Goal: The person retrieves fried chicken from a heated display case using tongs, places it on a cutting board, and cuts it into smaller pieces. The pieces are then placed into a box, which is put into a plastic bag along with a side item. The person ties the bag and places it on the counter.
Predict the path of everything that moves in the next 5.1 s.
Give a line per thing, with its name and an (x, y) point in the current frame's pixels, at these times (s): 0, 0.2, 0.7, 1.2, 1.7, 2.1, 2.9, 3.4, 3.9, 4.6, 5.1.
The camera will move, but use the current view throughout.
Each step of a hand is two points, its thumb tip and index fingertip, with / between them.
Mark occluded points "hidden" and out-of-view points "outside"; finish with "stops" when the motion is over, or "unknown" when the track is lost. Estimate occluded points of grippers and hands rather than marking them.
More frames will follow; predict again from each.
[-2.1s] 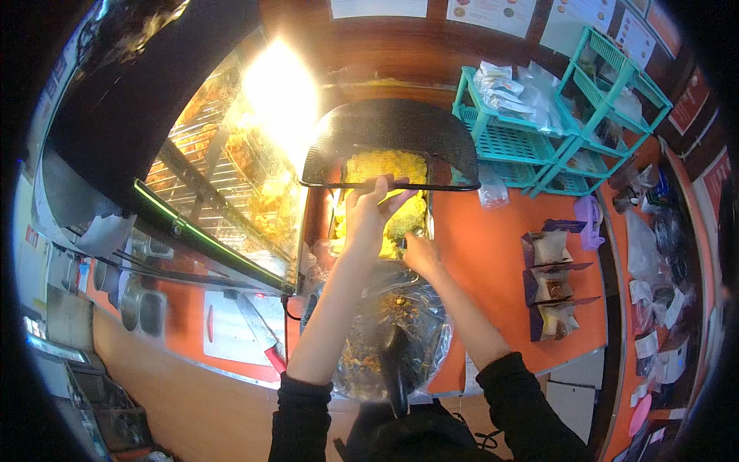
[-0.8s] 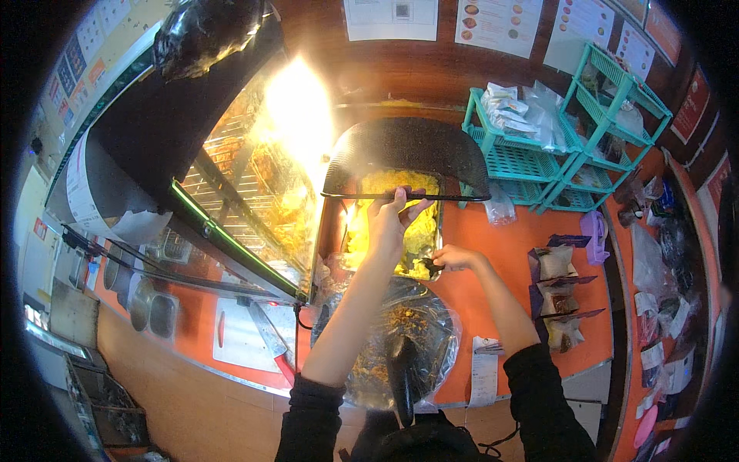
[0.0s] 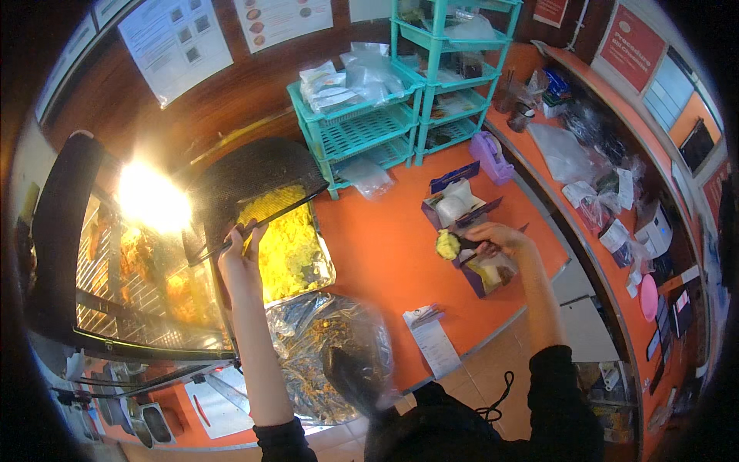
black mesh food cover: (254, 194) (259, 193) (274, 239) (280, 243) (280, 243) (280, 243) (280, 243) (265, 222) (259, 218) stops
small black serving scoop: (453, 245) (470, 236) (470, 241) (472, 240) (459, 239) (455, 248) (416, 262) (329, 274) (309, 272) (320, 268) (324, 259)
left hand: (233, 229)/(237, 221) (235, 228)/(244, 222) (271, 301)/(278, 302) (433, 258)/(414, 248) (442, 258)/(437, 245) (447, 258)/(443, 244) (303, 307)/(303, 307) (258, 281)/(268, 272) (245, 272)/(256, 264) (245, 267)/(258, 258) (246, 268)/(260, 258)
right hand: (466, 233)/(462, 241) (481, 225)/(480, 233) (482, 233)/(481, 240) (484, 234)/(484, 238) (463, 255)/(467, 234) (466, 260)/(469, 236) (430, 247)/(426, 255) (339, 276)/(333, 265) (316, 274)/(311, 263) (323, 268)/(316, 263) (331, 255)/(328, 252)

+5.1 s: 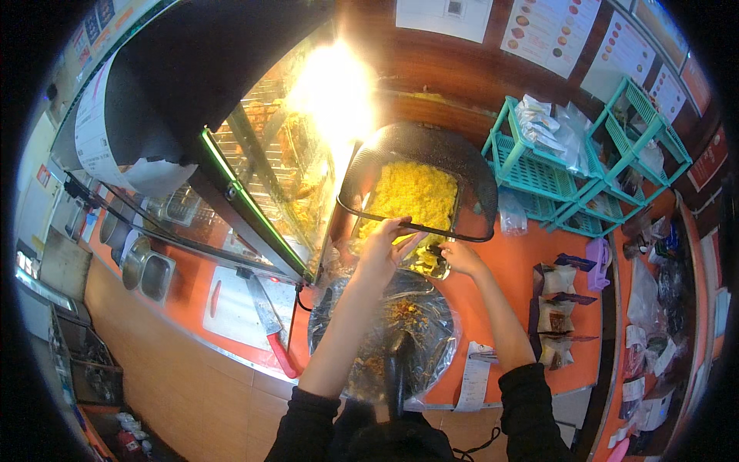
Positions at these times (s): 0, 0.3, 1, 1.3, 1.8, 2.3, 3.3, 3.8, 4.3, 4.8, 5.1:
small black serving scoop: (433, 252) (425, 267) (435, 267) (432, 263) (434, 267) (433, 265) (435, 251) (427, 269) (438, 250) (447, 259) (476, 267)
left hand: (394, 217)/(410, 217) (398, 219)/(413, 217) (399, 218)/(415, 218) (397, 218)/(415, 218) (405, 215)/(413, 217) (411, 207)/(422, 207) (410, 210)/(422, 208) (408, 212)/(421, 209) (404, 210)/(418, 210) (398, 226)/(409, 224) (388, 236)/(398, 231)
right hand: (442, 253)/(439, 248) (433, 271)/(428, 260) (446, 267)/(430, 262) (441, 260)/(429, 256) (439, 271)/(437, 266) (444, 258)/(439, 263) (444, 249)/(442, 249) (436, 275)/(432, 264) (450, 247)/(444, 252) (463, 258)/(466, 265) (494, 269)/(495, 276)

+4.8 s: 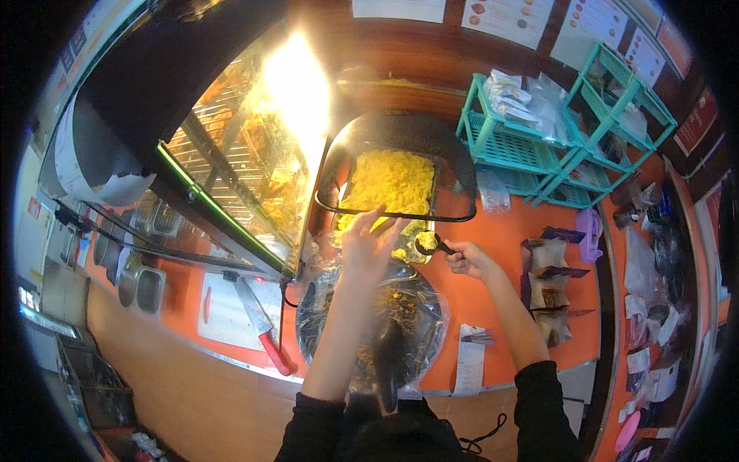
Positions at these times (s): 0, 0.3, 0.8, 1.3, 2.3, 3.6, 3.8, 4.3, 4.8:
black mesh food cover: (396, 166) (399, 172) (389, 195) (400, 197) (400, 197) (383, 192) (386, 171) stops
small black serving scoop: (430, 243) (460, 248) (547, 244) (544, 255) (535, 249) (449, 262) (422, 238) (414, 249) (409, 239)
left hand: (371, 212)/(383, 209) (361, 224)/(373, 218) (343, 258)/(350, 256) (487, 262)/(478, 249) (512, 261)/(514, 255) (373, 249)/(376, 250) (377, 226)/(380, 223) (384, 225)/(390, 221) (384, 227)/(389, 224)
right hand: (446, 240)/(450, 247) (478, 248)/(480, 255) (558, 241)/(564, 249) (555, 254)/(551, 263) (543, 256)/(541, 247) (462, 264)/(453, 264) (434, 246)/(430, 237) (405, 280)/(411, 267) (408, 268)/(410, 251)

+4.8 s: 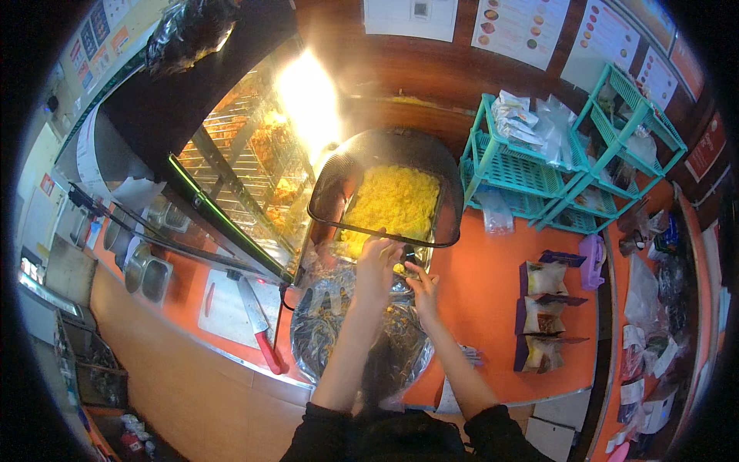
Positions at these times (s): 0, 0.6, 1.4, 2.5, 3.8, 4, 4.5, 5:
black mesh food cover: (388, 188) (387, 203) (390, 221) stops
left hand: (380, 242)/(385, 240) (359, 251)/(380, 257) (436, 378)/(439, 375) (362, 426)/(366, 421) (438, 398)/(455, 363) (439, 400)/(456, 358) (437, 402)/(458, 358) (389, 371)/(419, 349)
right hand: (405, 283)/(407, 266) (417, 303)/(425, 291) (485, 385)/(489, 385) (529, 408)/(522, 399) (504, 402)/(498, 402) (475, 393)/(481, 388) (449, 385)/(464, 374) (401, 404)/(402, 381)

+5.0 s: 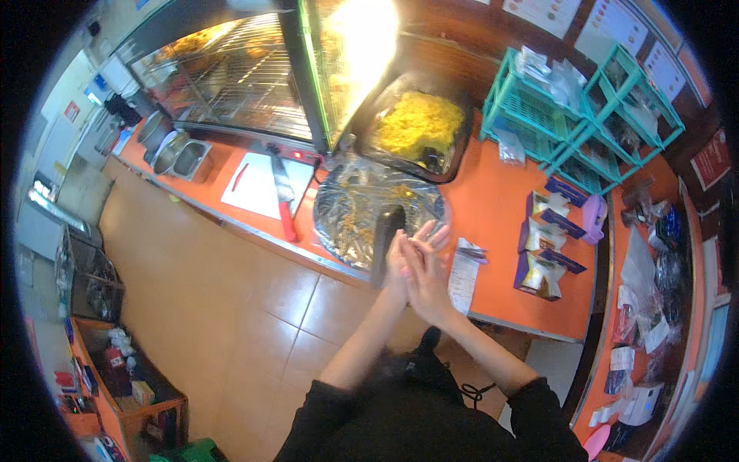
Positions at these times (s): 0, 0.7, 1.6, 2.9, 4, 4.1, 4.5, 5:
sliding glass display case door: (248, 75) (248, 75) (248, 75) (248, 75) (245, 77) (248, 78) (246, 85) (194, 88)
left hand: (401, 233)/(430, 224) (345, 180)/(338, 184) (274, 192)/(275, 193) (272, 177)/(270, 173) (299, 124)/(310, 107) (301, 111)/(314, 102) (268, 107)/(282, 97) (221, 107)/(225, 99)
right hand: (407, 269)/(412, 244) (390, 223)/(391, 220) (356, 187)/(365, 181) (283, 189)/(282, 169) (347, 125)/(358, 118) (337, 113)/(350, 107) (259, 66)/(269, 50) outside

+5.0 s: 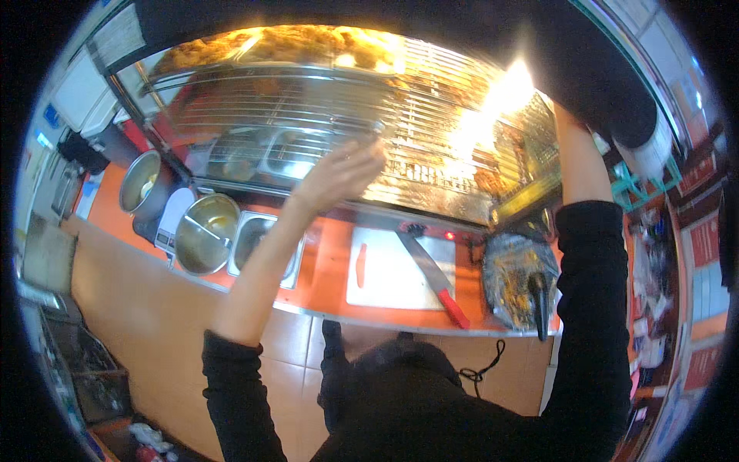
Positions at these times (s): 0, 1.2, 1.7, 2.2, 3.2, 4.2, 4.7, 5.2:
red-handled knife: (435, 281) (435, 281) (435, 281) (435, 281) (435, 281) (427, 274) (422, 306) (410, 299)
sliding glass display case door: (289, 127) (316, 130) (312, 125) (295, 118) (381, 132) (413, 150) stops
small fried chicken piece: hidden hidden hidden (546, 126) hidden (407, 284) stops
large fried chicken piece: hidden hidden hidden (513, 147) (509, 289) stops
left hand: (364, 174)/(377, 163) (367, 180)/(381, 171) (369, 182)/(382, 168) (360, 160)/(368, 137) (460, 180)/(456, 159) (352, 284)/(343, 264) (344, 281)/(340, 255) (377, 286)/(378, 259)
right hand: (541, 61)/(543, 52) (518, 22)/(526, 16) (519, 31)/(525, 26) (522, 135)/(546, 108) (449, 285)/(461, 262) (439, 303)/(449, 294) (431, 316)/(441, 328) (420, 306)/(434, 321)

